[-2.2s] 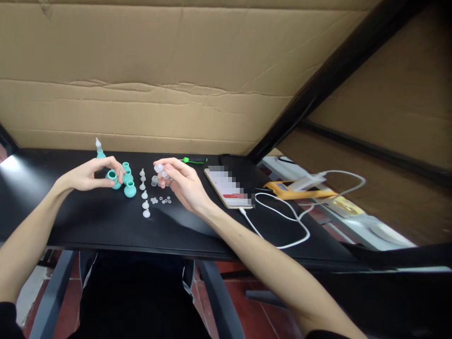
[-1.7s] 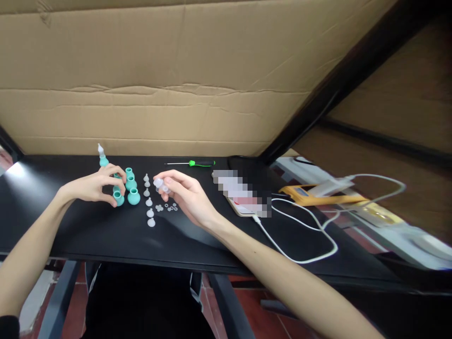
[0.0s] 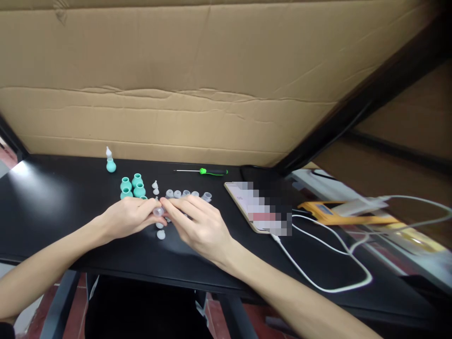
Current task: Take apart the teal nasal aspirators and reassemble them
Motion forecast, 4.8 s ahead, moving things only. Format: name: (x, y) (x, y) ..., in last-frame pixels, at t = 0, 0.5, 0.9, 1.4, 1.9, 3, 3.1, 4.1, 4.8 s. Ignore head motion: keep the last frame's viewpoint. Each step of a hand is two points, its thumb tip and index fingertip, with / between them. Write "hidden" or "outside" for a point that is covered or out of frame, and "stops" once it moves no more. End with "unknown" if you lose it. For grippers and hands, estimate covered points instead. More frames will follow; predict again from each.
clear plastic aspirator chamber: (159, 211) (159, 208) (161, 216) (161, 219) (161, 220) (162, 217) (162, 220) (161, 220) (162, 213)
left hand: (167, 224)/(158, 215) (166, 219)/(160, 207) (167, 231)/(163, 215) (165, 234)/(162, 216) (159, 224)/(171, 217) (155, 211)/(164, 217) (156, 214)/(164, 219) (151, 212)/(165, 221) (165, 222)/(160, 211)
right hand: (171, 210)/(154, 200) (168, 210)/(158, 206) (166, 218)/(163, 216) (163, 221)/(164, 221) (169, 225)/(173, 227) (166, 223)/(168, 217) (164, 226)/(168, 218) (166, 223)/(168, 219) (169, 212)/(170, 212)

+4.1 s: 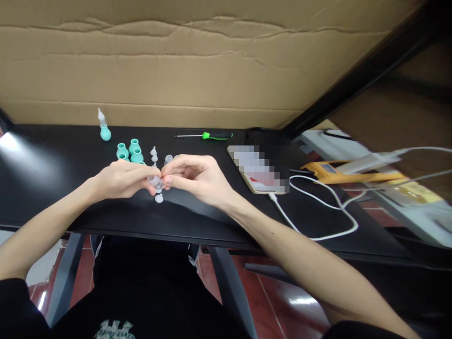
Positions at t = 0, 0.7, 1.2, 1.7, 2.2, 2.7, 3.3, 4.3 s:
clear plastic aspirator chamber: (156, 182) (157, 175) (139, 167) (141, 171) (144, 172) (157, 180) (208, 149) hidden
teal aspirator bulb: (105, 134) (105, 134) (105, 134) (105, 134) (105, 134) (105, 134) (105, 134) (113, 139)
clear plastic aspirator chamber: (102, 123) (102, 123) (102, 123) (102, 123) (102, 123) (102, 123) (102, 123) (123, 134)
white pointed aspirator tip: (100, 116) (100, 116) (100, 116) (100, 116) (100, 116) (100, 116) (100, 116) (133, 136)
left hand: (146, 176)/(160, 183) (161, 184)/(155, 176) (144, 170)/(141, 170) (144, 173)/(139, 169) (149, 178)/(143, 169) (160, 192)/(153, 181) (103, 119)/(89, 113) (132, 142)/(117, 136)
right hand: (161, 182)/(164, 180) (165, 175)/(166, 174) (195, 158)/(195, 159) (183, 176)/(179, 181) (161, 177)/(158, 174) (156, 186)/(153, 178) (211, 152)/(207, 148) (175, 146)/(167, 143)

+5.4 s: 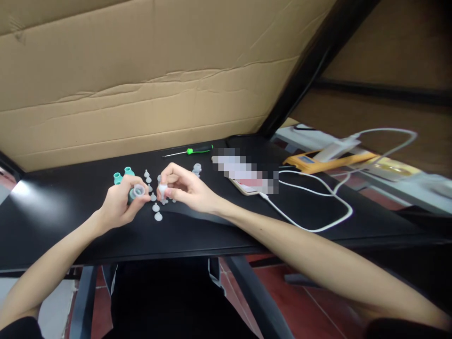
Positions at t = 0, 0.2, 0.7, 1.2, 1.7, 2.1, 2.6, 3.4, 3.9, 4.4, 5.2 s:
teal aspirator bulb: (132, 194) (140, 199) hidden hidden hidden hidden hidden hidden hidden hidden hidden
white pointed aspirator tip: (162, 189) (156, 190) (155, 192) (154, 193) (153, 195) (138, 180) (138, 181) (140, 182) (140, 183) (137, 177) (139, 182)
left hand: (149, 196)/(145, 191) (163, 196)/(154, 184) (155, 196)/(154, 192) (157, 200)/(158, 194) (151, 193)/(153, 189) (136, 184)/(138, 179) (137, 186)/(139, 180) (138, 185)/(141, 179) (138, 187)/(140, 181) (132, 181)/(137, 172) (135, 186)/(140, 179)
right hand: (160, 191)/(166, 188) (156, 189)/(153, 185) (153, 190)/(156, 193) (155, 196)/(163, 198) (154, 188)/(166, 199) (161, 198)/(159, 205) (170, 206)/(172, 212) (169, 206)/(171, 214) (174, 208)/(176, 214) (175, 206)/(174, 210) (176, 199)/(173, 204)

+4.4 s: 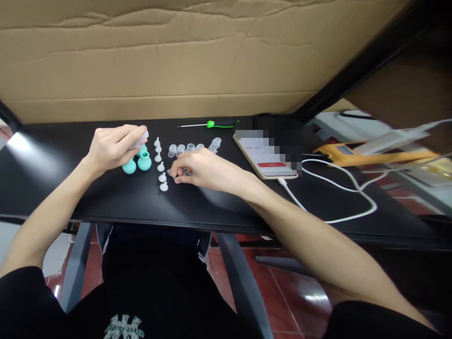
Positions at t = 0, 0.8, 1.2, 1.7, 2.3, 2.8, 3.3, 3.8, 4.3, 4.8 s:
left hand: (138, 142)/(145, 132) (141, 148)/(148, 140) (141, 149)/(147, 143) (142, 148)/(152, 140) (142, 146)/(149, 142) stops
right hand: (179, 177)/(177, 180) (181, 169)/(178, 174) (179, 169)/(178, 175) (180, 171)/(178, 177) (177, 173)/(174, 177) (176, 172)/(174, 177) (172, 174)/(168, 176) (172, 173)/(170, 175) (176, 172)/(167, 174) (178, 168)/(174, 171)

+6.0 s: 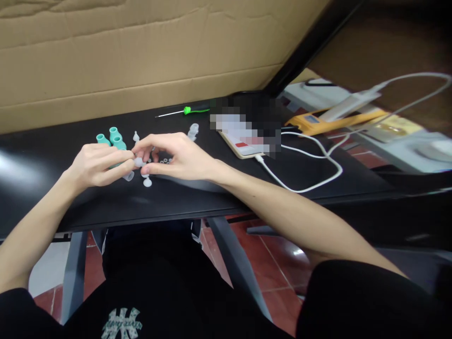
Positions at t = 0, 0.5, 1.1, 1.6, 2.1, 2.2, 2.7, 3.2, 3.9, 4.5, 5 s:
teal aspirator bulb: hidden hidden hidden (109, 144) (108, 170) (96, 165) (120, 179) (123, 177) stops
clear plastic aspirator chamber: hidden hidden hidden hidden (124, 165) (141, 161) (159, 136) (153, 148) (146, 161) (147, 165) (149, 172)
white pointed aspirator tip: (138, 162) (174, 103) (145, 122) (131, 130) stops
left hand: (132, 166)/(128, 166) (126, 167)/(126, 153) (123, 149)/(115, 147) (118, 147)/(109, 138) (137, 189)/(126, 159) (129, 189)/(101, 153) (127, 187)/(132, 187) (128, 190)/(123, 176) (152, 173)/(144, 160) (147, 172)/(141, 167) (149, 181)/(146, 171)
right hand: (137, 173)/(133, 159) (167, 103)/(157, 102) (147, 123)/(143, 124) (127, 114)/(121, 110) (125, 165)/(128, 166) (140, 165)/(134, 161) (159, 138)/(157, 134) (153, 151)/(153, 143) (148, 169)/(145, 162) (146, 173)/(144, 166) (146, 181)/(156, 178)

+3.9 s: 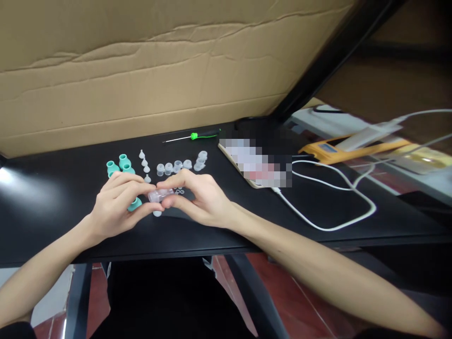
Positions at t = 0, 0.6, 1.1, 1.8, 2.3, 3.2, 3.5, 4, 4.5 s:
clear plastic aspirator chamber: (158, 195) (159, 198) (161, 205) (155, 197) (152, 201) (136, 182) (134, 180) (139, 182) (105, 152)
left hand: (164, 207)/(156, 194) (159, 205)/(153, 199) (162, 216)/(157, 204) (157, 206)/(151, 198) (155, 211)/(151, 200) (134, 184)/(133, 179) (131, 184)/(132, 178) (132, 186)/(136, 183) (105, 159)/(101, 156)
right hand: (161, 205)/(156, 195) (159, 209)/(155, 198) (158, 217)/(168, 210) (156, 205)/(161, 199) (157, 208)/(162, 207) (173, 194)/(186, 193) (188, 187)/(187, 190) (191, 187)/(177, 186) (188, 187)/(174, 187)

